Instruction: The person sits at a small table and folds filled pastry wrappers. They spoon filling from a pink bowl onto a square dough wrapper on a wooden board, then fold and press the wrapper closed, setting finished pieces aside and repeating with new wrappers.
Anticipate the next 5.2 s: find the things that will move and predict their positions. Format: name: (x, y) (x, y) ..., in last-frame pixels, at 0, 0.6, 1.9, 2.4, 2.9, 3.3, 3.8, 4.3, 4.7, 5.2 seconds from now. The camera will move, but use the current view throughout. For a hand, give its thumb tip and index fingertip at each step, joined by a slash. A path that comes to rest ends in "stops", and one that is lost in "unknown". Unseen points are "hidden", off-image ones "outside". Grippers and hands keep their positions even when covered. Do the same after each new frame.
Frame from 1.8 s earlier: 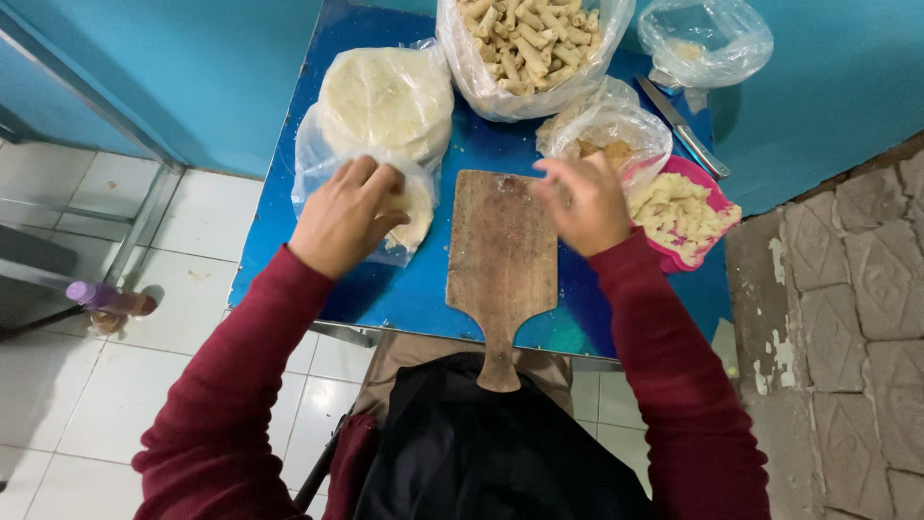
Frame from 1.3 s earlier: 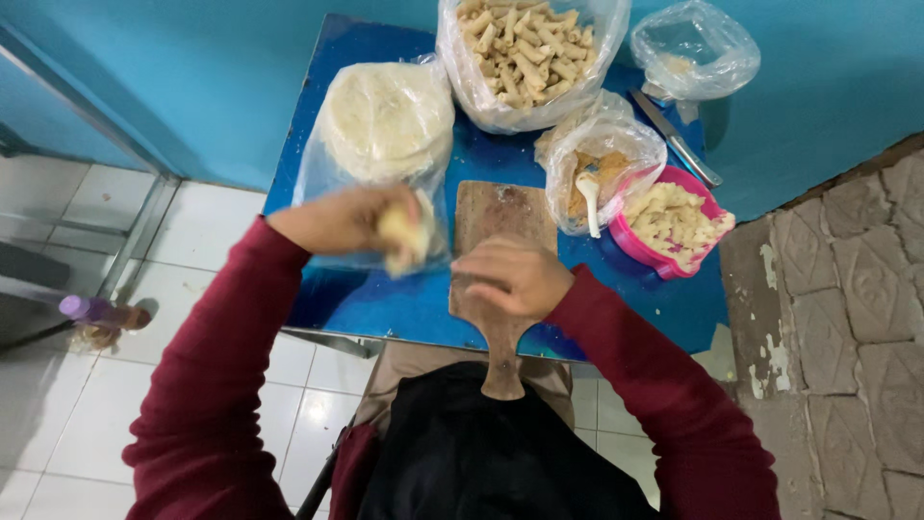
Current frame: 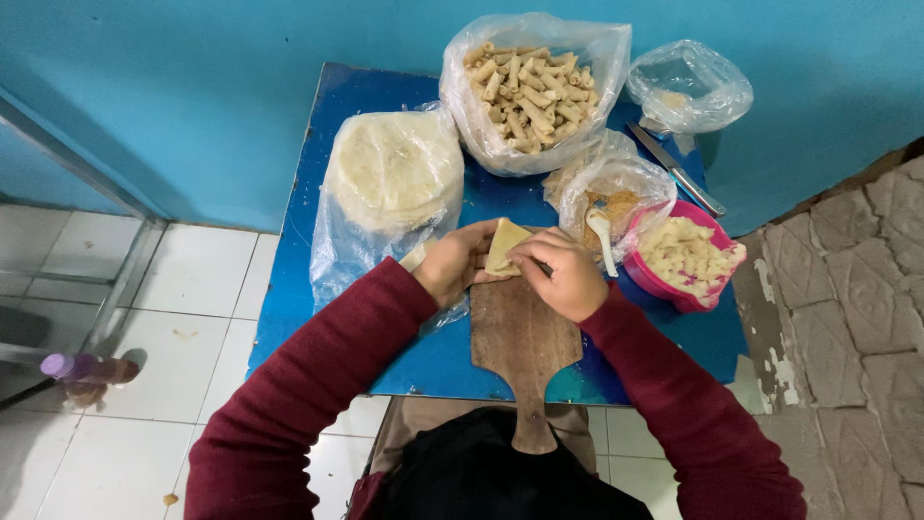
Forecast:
small stack of cut pastry wrappers: (505, 247) (507, 248) (511, 261) (473, 204) (504, 226) (482, 219) (493, 239) (502, 248) (494, 247) (496, 230)
thin pastry wrapper piece: hidden hidden (545, 232) (540, 243) (535, 257) (535, 257) (524, 244) (528, 257) (522, 262) (518, 265)
left hand: (493, 221)/(520, 220) (509, 255)/(518, 216) (518, 248)/(521, 257) (453, 191)/(464, 205) (506, 229)/(505, 245) (470, 205)/(489, 223) (493, 267)/(492, 257) (490, 265)/(492, 256) (488, 265)/(486, 259) (481, 237)/(500, 223)
right hand: (517, 260)/(514, 256) (510, 264)/(510, 253) (584, 198)/(562, 196) (515, 245)/(518, 245) (510, 258)/(524, 237) (550, 232)/(552, 229) (513, 272)/(518, 262) (545, 249)/(553, 246) (542, 257)/(553, 255) (535, 271)/(549, 261)

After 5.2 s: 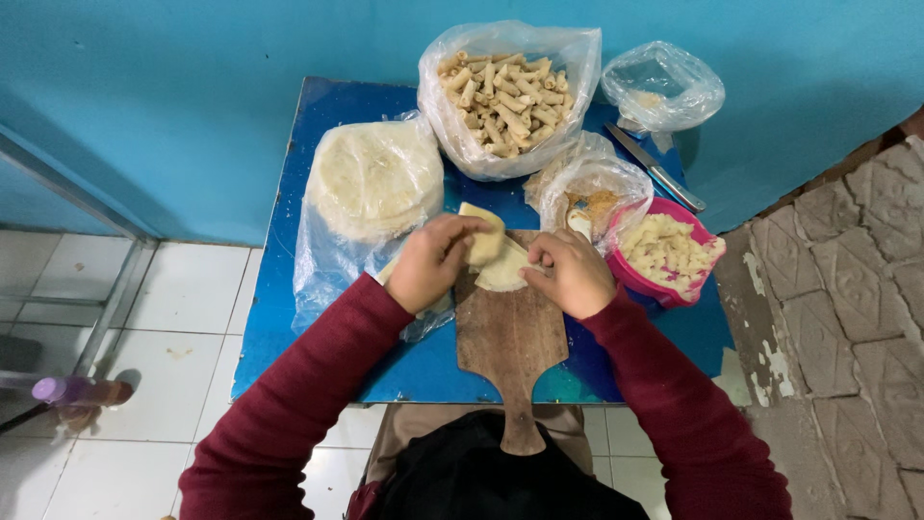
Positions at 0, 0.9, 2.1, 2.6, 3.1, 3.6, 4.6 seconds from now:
small stack of cut pastry wrappers: (482, 234) (496, 248) (474, 229) (475, 231) (498, 245) (486, 251) (502, 250)
thin pastry wrapper piece: hidden hidden hidden hidden hidden (548, 234) (512, 299)
left hand: (467, 241)/(486, 227) (490, 265)/(493, 207) (455, 244)/(463, 189) (459, 247)/(464, 190) (484, 264)/(486, 196) (484, 259)/(484, 203) (483, 258)/(499, 193)
right hand: (524, 273)/(536, 263) (502, 278)/(505, 266) (504, 294)/(508, 286) (530, 258)/(535, 253) (509, 263)/(511, 253) (568, 213)/(564, 213) (504, 325)/(521, 288)

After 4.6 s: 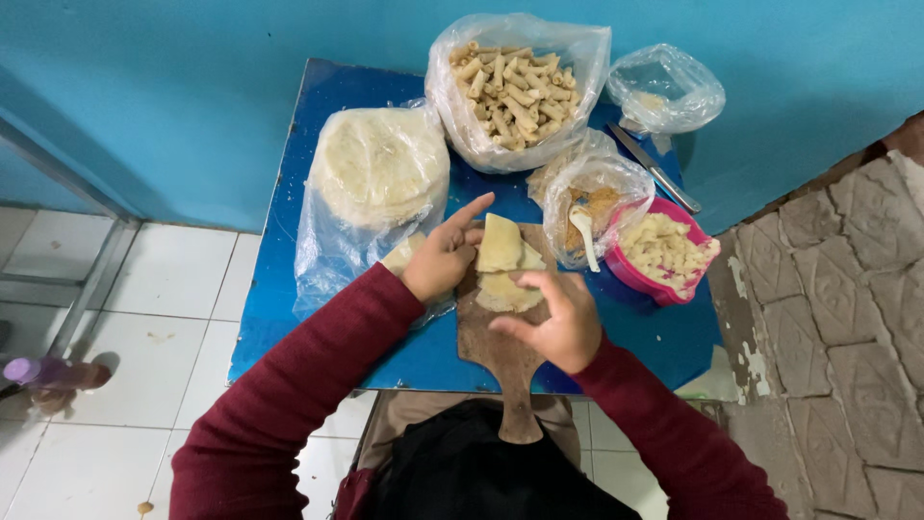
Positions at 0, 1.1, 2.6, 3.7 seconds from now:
small stack of cut pastry wrappers: (500, 244) (498, 249) (514, 269) (500, 246)
thin pastry wrapper piece: hidden (575, 238) (507, 307) hidden
thin pastry wrapper piece: hidden hidden (547, 263) (506, 306)
left hand: (481, 251)/(499, 187) (494, 263)/(499, 203) (497, 284)/(500, 203) (488, 249)/(485, 201)
right hand: (500, 317)/(518, 282) (590, 244)/(592, 239) (565, 267)/(561, 260) (497, 339)/(507, 315)

